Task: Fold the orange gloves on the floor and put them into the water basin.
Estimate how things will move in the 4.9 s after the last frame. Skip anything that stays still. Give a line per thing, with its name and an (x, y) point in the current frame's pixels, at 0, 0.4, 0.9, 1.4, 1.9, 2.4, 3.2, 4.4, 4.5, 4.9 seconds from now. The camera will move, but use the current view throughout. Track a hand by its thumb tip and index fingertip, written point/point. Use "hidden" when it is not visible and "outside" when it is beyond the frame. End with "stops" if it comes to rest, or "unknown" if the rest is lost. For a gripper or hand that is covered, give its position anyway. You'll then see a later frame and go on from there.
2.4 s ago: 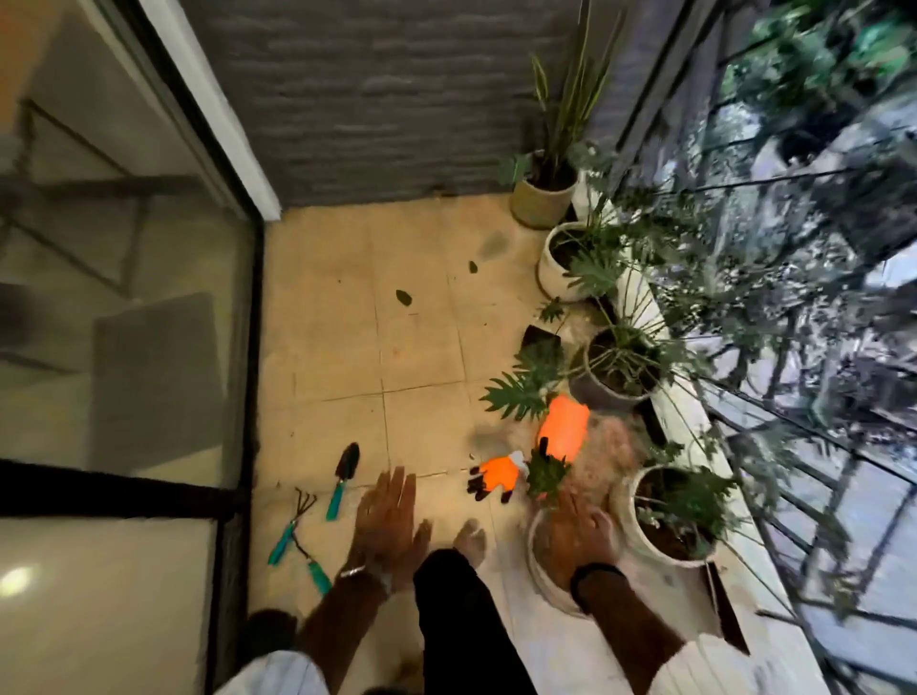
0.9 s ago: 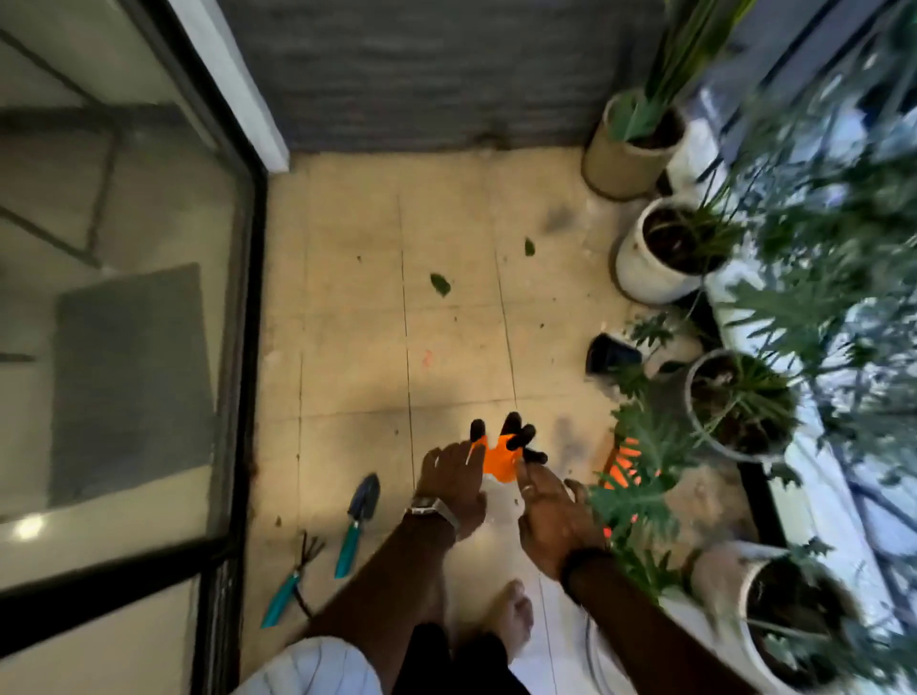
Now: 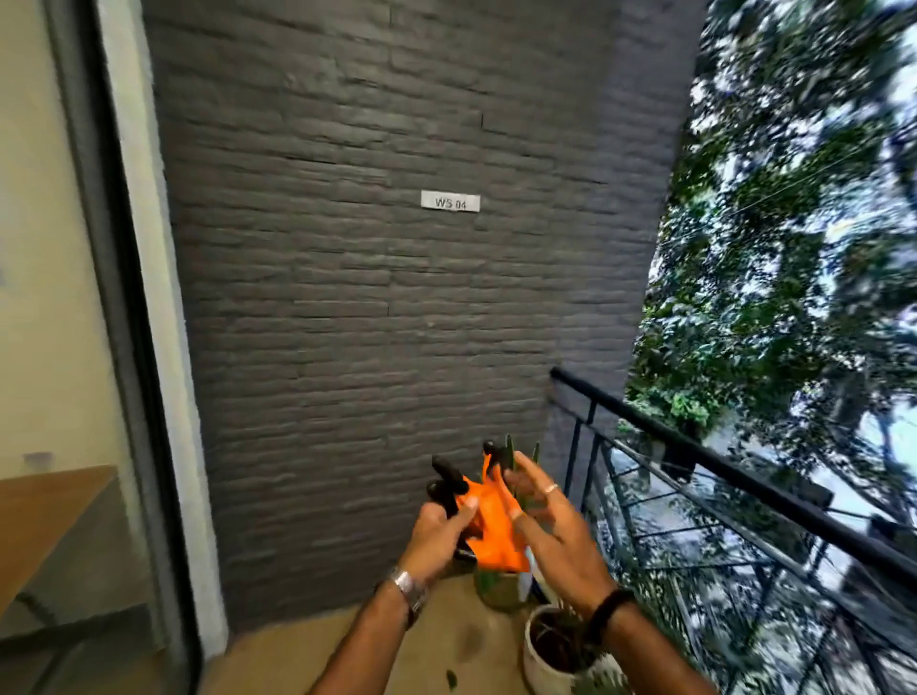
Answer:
orange and black gloves: (490, 516) (530, 555) (614, 565) (676, 628) (694, 639) (703, 616) (761, 626) outside outside outside
left hand: (475, 509)/(473, 522) (528, 512)/(506, 528) (590, 610)/(610, 533) (658, 549)/(674, 529) (666, 550)/(688, 554) (700, 590)/(690, 544) (751, 588)/(749, 571) outside outside outside
right hand: (513, 514)/(516, 459) (552, 541)/(539, 533) (643, 546)/(622, 534) (738, 583)/(696, 558) (743, 591)/(721, 580) (724, 593)/(731, 550) (787, 608)/(795, 585) outside outside outside

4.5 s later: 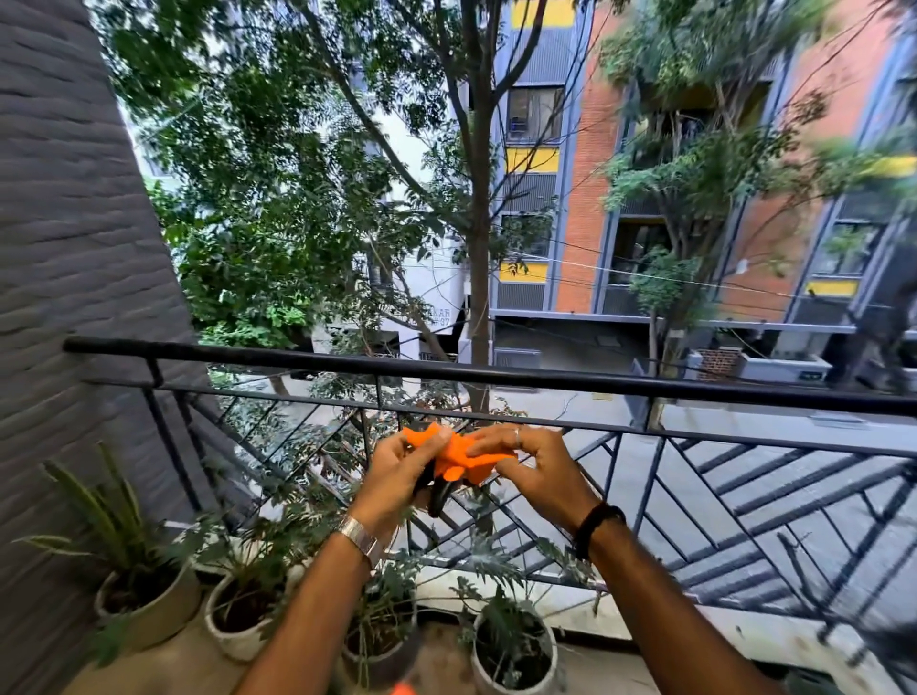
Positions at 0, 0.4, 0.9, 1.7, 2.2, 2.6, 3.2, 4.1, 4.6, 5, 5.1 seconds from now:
orange and black gloves: (456, 457) (453, 456) (481, 446) (553, 445) (718, 429) (879, 469) outside outside outside outside outside
left hand: (449, 431)/(444, 441) (448, 423)/(445, 433) (466, 437)/(466, 439) (543, 467)/(529, 458) (738, 459)/(671, 414) (870, 497)/(857, 445) outside outside outside outside outside
right hand: (489, 456)/(471, 452) (464, 461)/(461, 422) (490, 443)/(490, 422) (558, 457)/(558, 438) (733, 453)/(732, 438) outside/(909, 483) outside outside outside outside outside

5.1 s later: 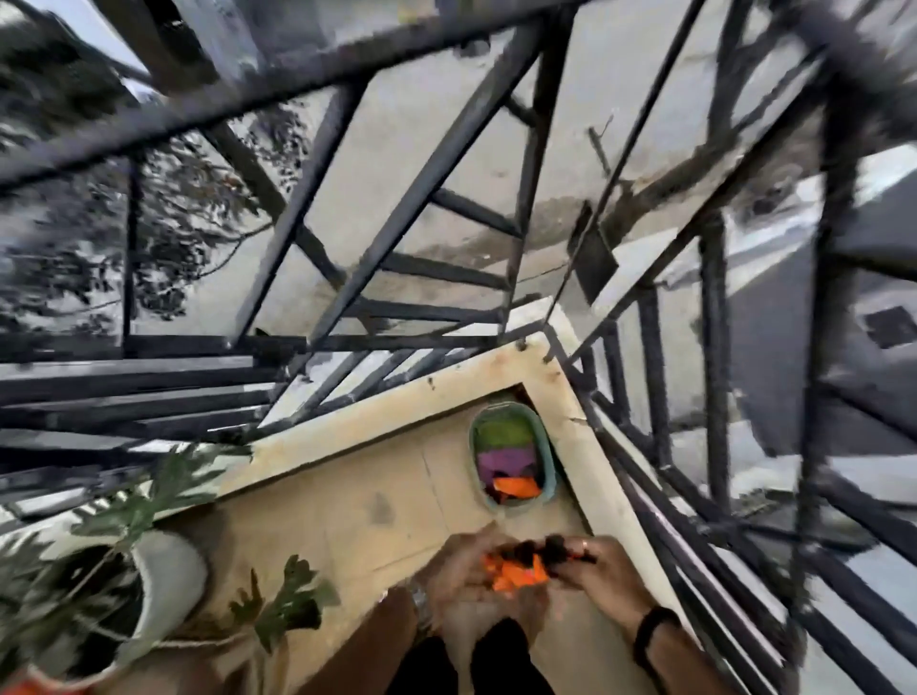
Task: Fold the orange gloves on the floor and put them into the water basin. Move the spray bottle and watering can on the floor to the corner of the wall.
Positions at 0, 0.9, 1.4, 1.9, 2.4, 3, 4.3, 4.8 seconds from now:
orange and black gloves: (517, 567) (508, 473) (498, 487) (507, 473) (515, 474) (515, 474) hidden hidden
left hand: (515, 538)/(517, 557) (493, 475)/(497, 470) (518, 513)/(510, 492) (524, 499)/(507, 475) (499, 557)/(495, 517) outside unknown
right hand: (554, 573)/(540, 566) (517, 471)/(513, 461) (512, 491)/(511, 486) (517, 469)/(520, 466) (519, 538)/(512, 515) outside/(423, 625) unknown

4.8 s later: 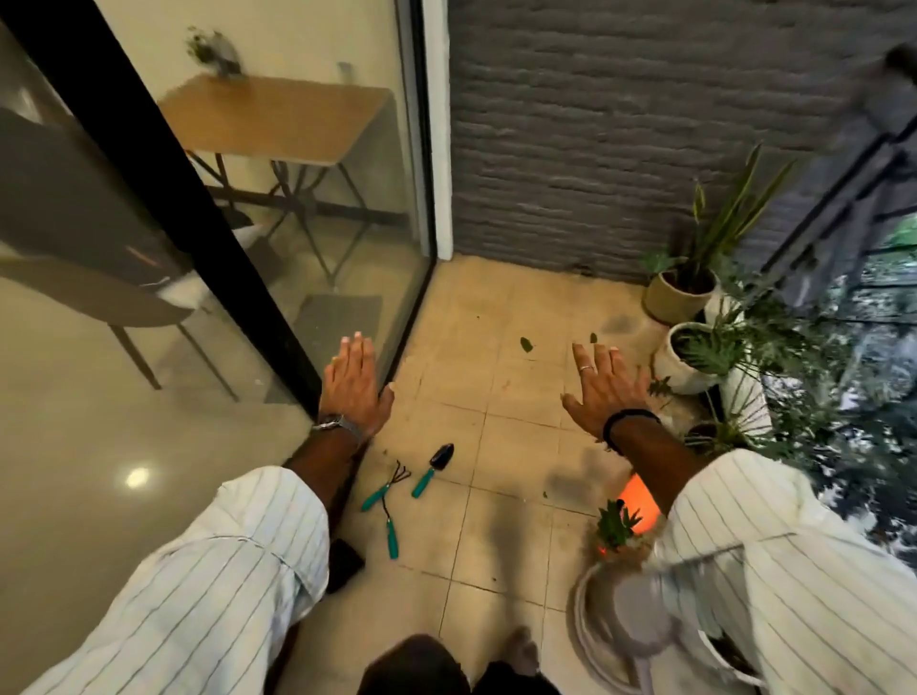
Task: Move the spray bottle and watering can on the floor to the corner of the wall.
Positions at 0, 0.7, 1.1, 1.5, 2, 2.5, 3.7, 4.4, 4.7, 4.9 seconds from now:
orange spray bottle: (635, 507) (635, 507) (635, 507) (635, 507) (635, 507) (634, 502) (594, 477) (540, 292) (556, 237) (555, 211)
left hand: (387, 390)/(364, 347) (391, 316)/(375, 285) (410, 328)/(394, 303) (443, 367)/(429, 344) (458, 436)/(451, 415) (470, 480)/(461, 466) (493, 472)/(485, 462) (482, 291)/(461, 296) (480, 267)/(459, 267) (489, 237)/(468, 233)
right hand: (563, 394)/(580, 346) (520, 288)/(533, 254) (527, 317)/(539, 292) (549, 384)/(557, 363) (564, 456)/(570, 438) (580, 514)/(581, 519) (570, 481)/(576, 481) (555, 285)/(556, 298) (581, 217)/(578, 240) (590, 188)/(583, 204)

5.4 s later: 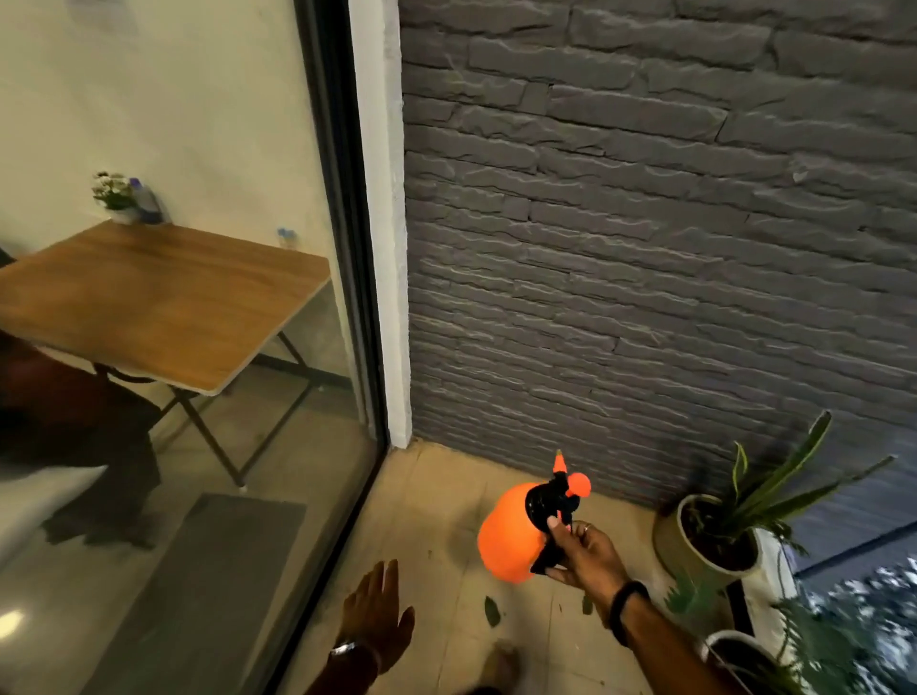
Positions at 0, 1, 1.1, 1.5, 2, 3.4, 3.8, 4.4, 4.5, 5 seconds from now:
orange spray bottle: (523, 527) (471, 453) (467, 454) (443, 448) (429, 434) (429, 444) stops
left hand: (414, 598)/(389, 552) (420, 501)/(404, 494) (421, 494)/(405, 479) (433, 509)/(422, 500) (418, 505)/(407, 494) (449, 434)/(442, 413) unknown
right hand: (550, 523)/(557, 543) (470, 457)/(475, 458) (461, 456)/(467, 460) (448, 451)/(450, 456) (440, 434)/(441, 436) (487, 435)/(495, 410) unknown

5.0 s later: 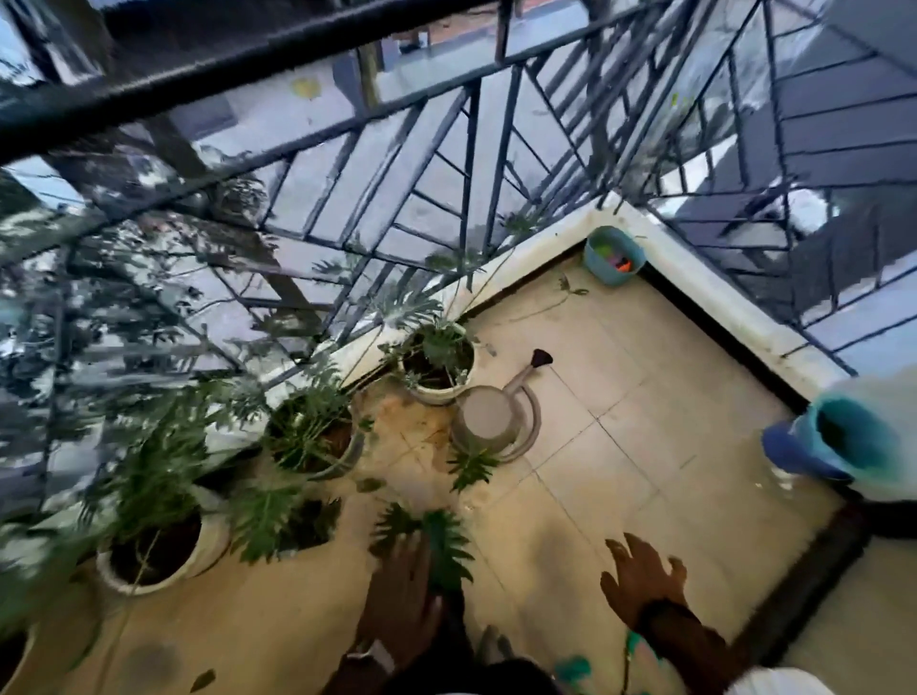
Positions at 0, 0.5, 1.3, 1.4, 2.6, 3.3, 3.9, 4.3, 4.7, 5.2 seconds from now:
gray watering can: (490, 418) (490, 418) (490, 414) (491, 413) (469, 364) outside outside outside outside outside
left hand: (435, 597)/(422, 572) (486, 437)/(485, 414) (501, 432)/(494, 404) (503, 429)/(495, 402) (401, 503)/(332, 507) outside outside outside unknown
right hand: (602, 571)/(608, 541) (562, 450)/(564, 452) (529, 419)/(534, 427) (530, 418)/(534, 426) (471, 388)/(479, 392) outside outside outside unknown

